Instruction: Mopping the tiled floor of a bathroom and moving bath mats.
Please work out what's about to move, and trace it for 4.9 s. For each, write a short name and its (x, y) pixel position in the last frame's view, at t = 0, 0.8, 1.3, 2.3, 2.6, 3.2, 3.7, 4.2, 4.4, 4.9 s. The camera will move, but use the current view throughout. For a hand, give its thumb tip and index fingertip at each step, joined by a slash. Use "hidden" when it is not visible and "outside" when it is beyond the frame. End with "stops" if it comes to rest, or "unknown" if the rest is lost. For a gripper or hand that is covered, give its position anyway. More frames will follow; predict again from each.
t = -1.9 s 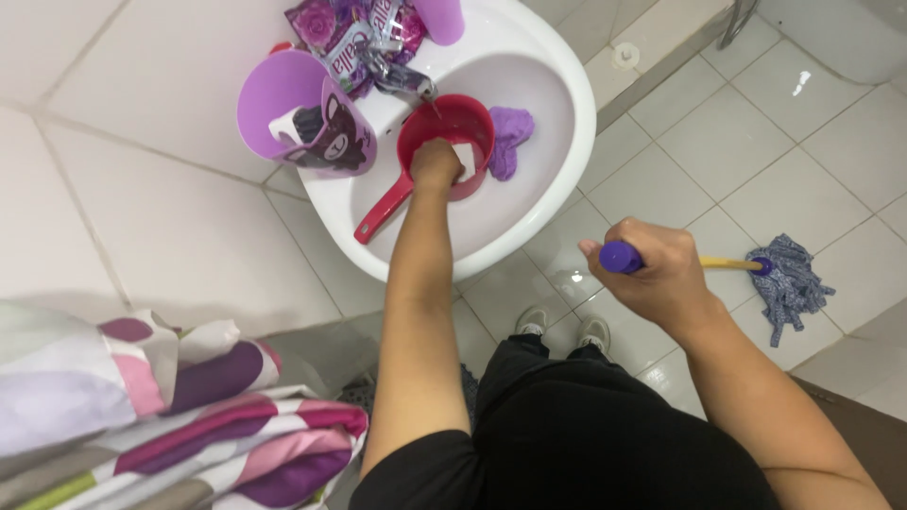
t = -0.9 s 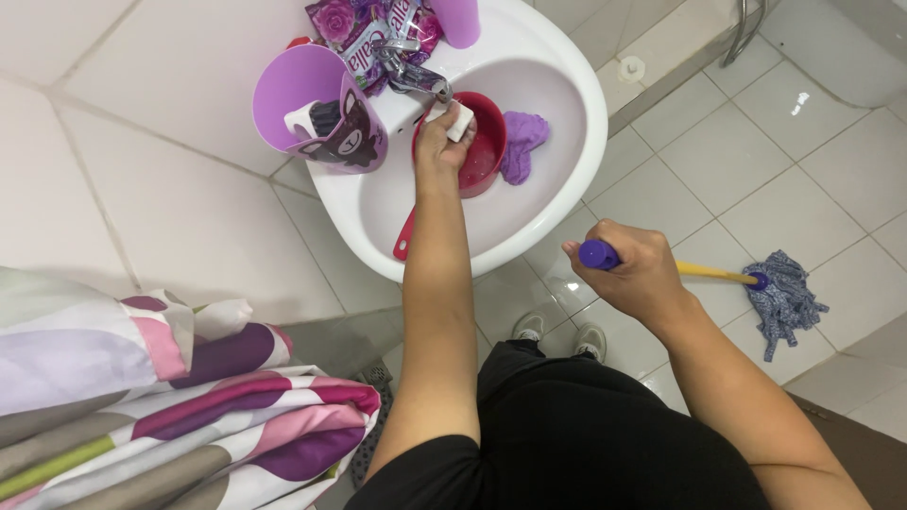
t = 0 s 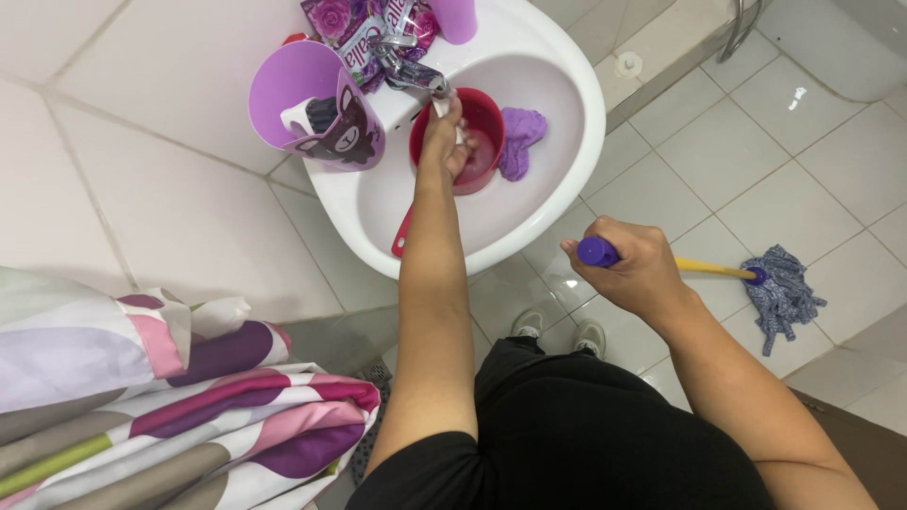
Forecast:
string mop with yellow handle: (700, 265) (709, 269) (716, 268) (711, 268) (715, 272) (713, 282) (711, 287) stops
white soap bar: (449, 116) (473, 111) (451, 92) (444, 59) stops
chrome faucet lever: (388, 52) (388, 52) (388, 52) (388, 52) (388, 52) (388, 52) (388, 52) (388, 52) (402, 37) (397, 56)
left hand: (461, 102)/(455, 90) (453, 106)/(465, 99) (452, 102)/(437, 95) (447, 106)/(449, 103) (442, 82)/(451, 95) (451, 90)/(453, 93) (452, 103)/(459, 93) (434, 86)/(431, 70) (419, 59)/(416, 27) (420, 110)/(407, 66)
right hand: (563, 248)/(593, 256) (566, 256)/(597, 260) (574, 254)/(607, 260) (569, 258)/(602, 262) (571, 268)/(604, 271) (569, 282)/(605, 289) (565, 288)/(601, 295) (561, 286)/(597, 291) (561, 287)/(597, 290) (571, 279)/(604, 283)

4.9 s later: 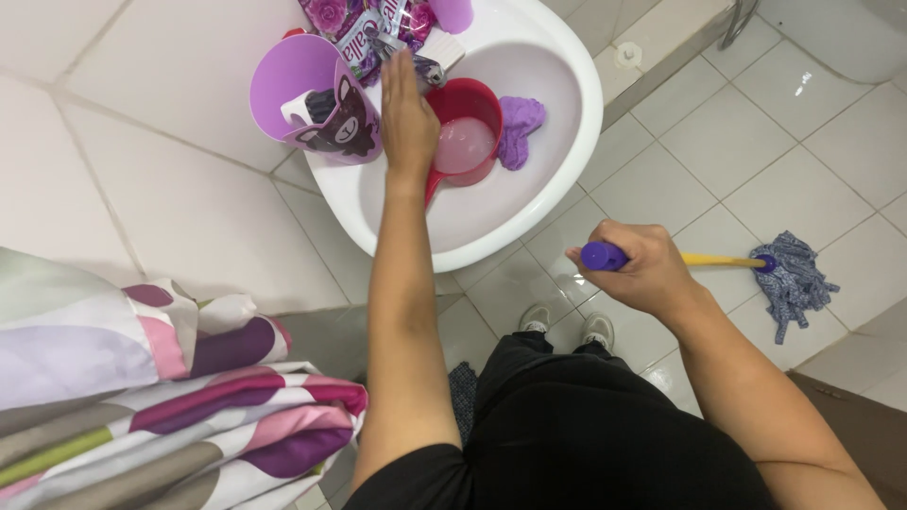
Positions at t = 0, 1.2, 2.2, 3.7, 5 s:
string mop with yellow handle: (706, 261) outside outside outside outside
red plastic water dipper: (458, 135) (698, 263) (797, 238) (431, 179) (431, 179)
left hand: (419, 102)/(406, 60) (664, 305)/(661, 289) (802, 273)/(797, 265) outside outside
right hand: (570, 258)/(602, 260) outside outside outside outside

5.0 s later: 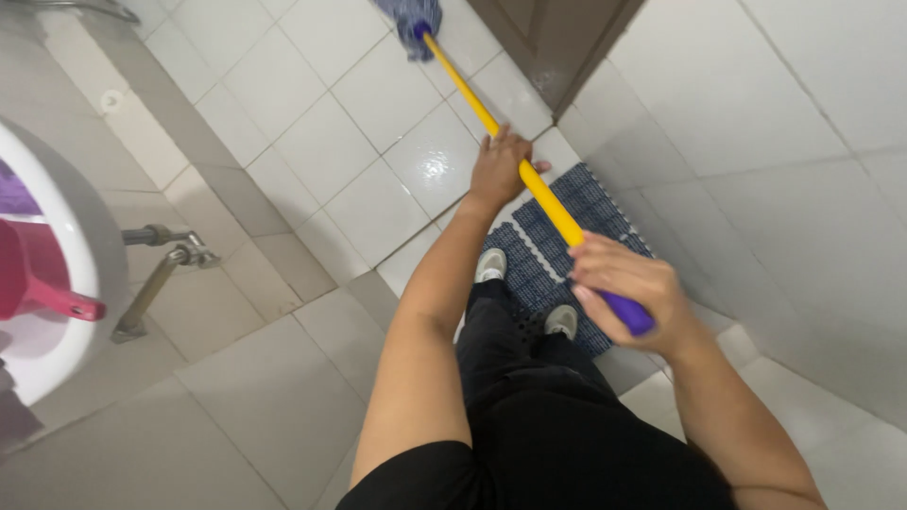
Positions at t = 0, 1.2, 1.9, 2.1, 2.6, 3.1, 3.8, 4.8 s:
string mop with yellow handle: (479, 109) (606, 218) (559, 264) (481, 192) (415, 273) (545, 311) (603, 361) (649, 338)
left hand: (550, 166)/(525, 160) (654, 268)/(633, 257) (607, 289)/(605, 288) (529, 222)/(522, 219) (495, 275)/(488, 277) (628, 324)/(622, 320) (671, 364)/(666, 362) (692, 349)/(688, 343)
right hand: (583, 281)/(582, 281) (715, 453)/(728, 436) outside (598, 387)/(597, 379) (602, 409)/(596, 406) outside outside outside

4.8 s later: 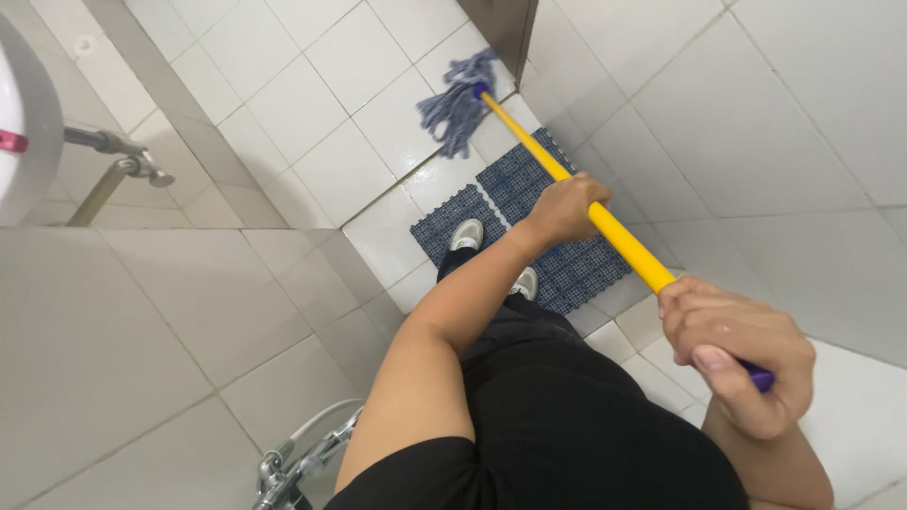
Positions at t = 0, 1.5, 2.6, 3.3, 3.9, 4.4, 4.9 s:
string mop with yellow handle: (539, 153) (264, 66) (435, 68) outside outside outside outside
left hand: (602, 216)/(598, 210) (362, 108)/(358, 113) (509, 135)/(504, 134) outside outside/(462, 10) outside (507, 2)/(491, 12)
right hand: (706, 368)/(697, 368) (384, 100)/(393, 107) (564, 237)/(569, 233) outside outside outside outside

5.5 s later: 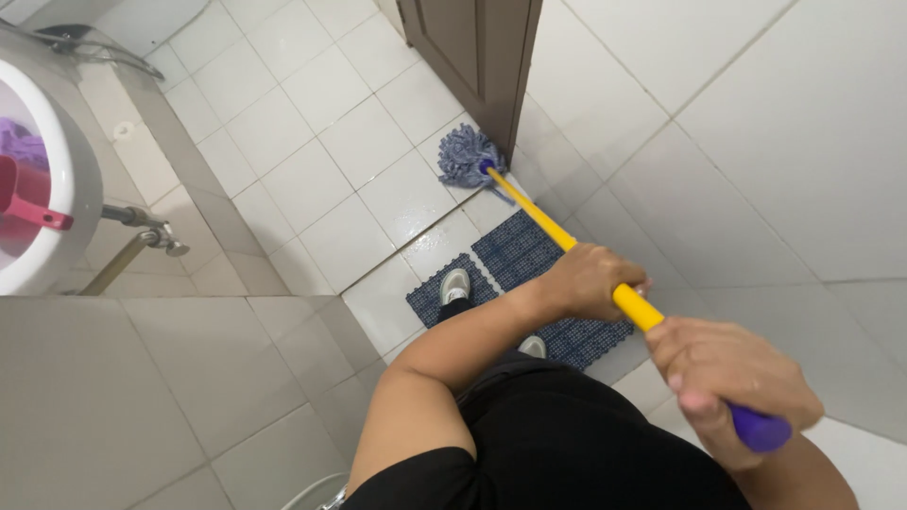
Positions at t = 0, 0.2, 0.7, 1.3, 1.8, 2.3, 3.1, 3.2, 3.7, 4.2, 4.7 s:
string mop with yellow handle: (541, 220) (512, 210) (363, 46) (415, 106) (479, 204) (519, 287) (347, 118) (337, 99) (355, 131) (487, 205) (469, 238)
left hand: (645, 296)/(631, 293) (623, 304)/(620, 296) (474, 142)/(463, 140) (475, 173)/(462, 168) (558, 252)/(528, 259) (629, 313)/(597, 324) (469, 159)/(456, 172) (433, 140)/(421, 141) (451, 171)/(434, 171) (587, 239)/(571, 248) (556, 262)/(550, 265)
right hand: (697, 376)/(691, 381) (705, 480)/(701, 448) (469, 203)/(473, 204) (439, 204)/(443, 206) (522, 337)/(529, 337) (653, 480)/(660, 489) (478, 315)/(492, 309) (426, 218)/(436, 228) (424, 198)/(429, 211) (652, 326)/(650, 343) (648, 352)/(656, 361)

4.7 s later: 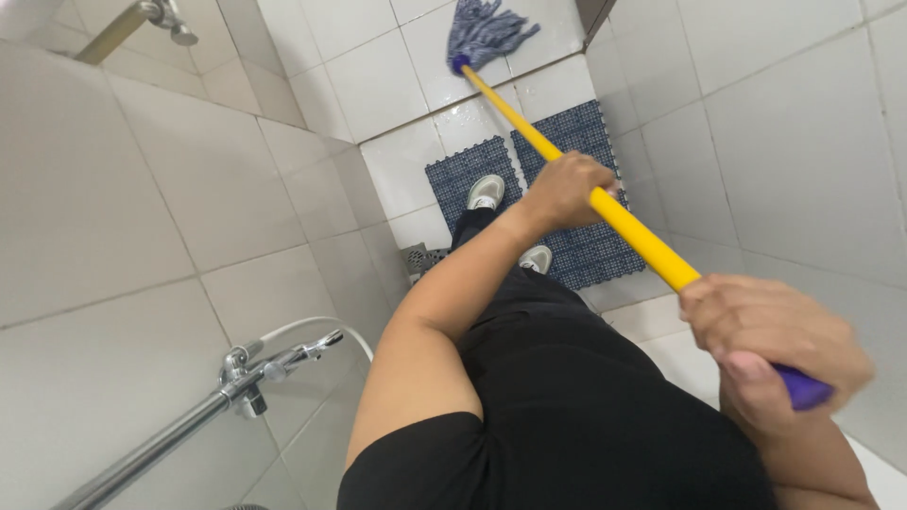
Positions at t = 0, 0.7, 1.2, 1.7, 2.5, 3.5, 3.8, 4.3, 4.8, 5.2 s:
string mop with yellow handle: (531, 135) (483, 168) (596, 162) (579, 98) outside outside outside outside outside outside
left hand: (615, 191)/(606, 193) (576, 197)/(556, 215) (697, 228)/(669, 236) (689, 195)/(671, 198) outside outside outside outside outside outside
right hand: (720, 348)/(719, 356) (725, 350)/(724, 353) (779, 441)/(794, 453) (815, 483)/(840, 486) outside outside outside outside outside outside

